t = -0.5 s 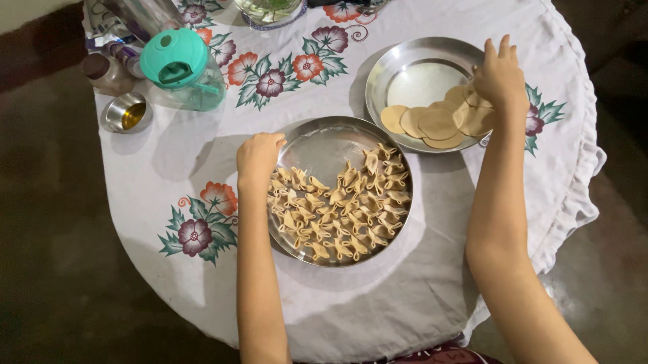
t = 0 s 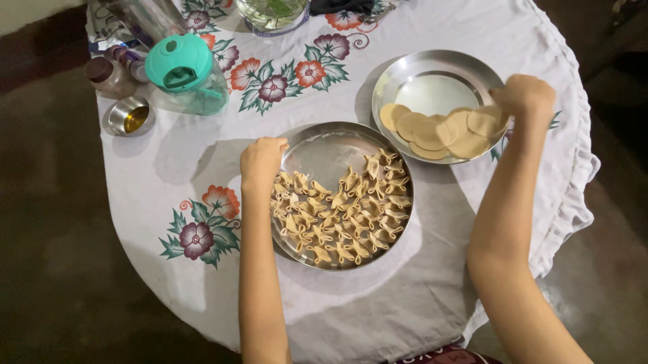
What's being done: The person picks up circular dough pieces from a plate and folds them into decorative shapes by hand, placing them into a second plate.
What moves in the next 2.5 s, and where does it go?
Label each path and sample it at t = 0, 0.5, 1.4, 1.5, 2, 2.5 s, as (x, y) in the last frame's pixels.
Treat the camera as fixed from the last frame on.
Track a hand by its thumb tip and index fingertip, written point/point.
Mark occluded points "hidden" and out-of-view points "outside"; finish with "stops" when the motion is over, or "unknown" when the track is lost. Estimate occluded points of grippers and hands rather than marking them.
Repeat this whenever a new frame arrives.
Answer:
flat dough circle: hidden (402, 114) (401, 111) (399, 111) (371, 130) (358, 126)
left hand: (284, 146)/(281, 147) (285, 142)/(284, 141) (317, 132)/(317, 118) (333, 131)/(333, 115) (360, 135)/(357, 128) (345, 124)/(341, 119)
right hand: (492, 92)/(507, 99) (414, 114)/(411, 103) (412, 108)/(410, 102) (409, 104)/(406, 99) (371, 116)/(365, 109) (357, 111)/(352, 104)

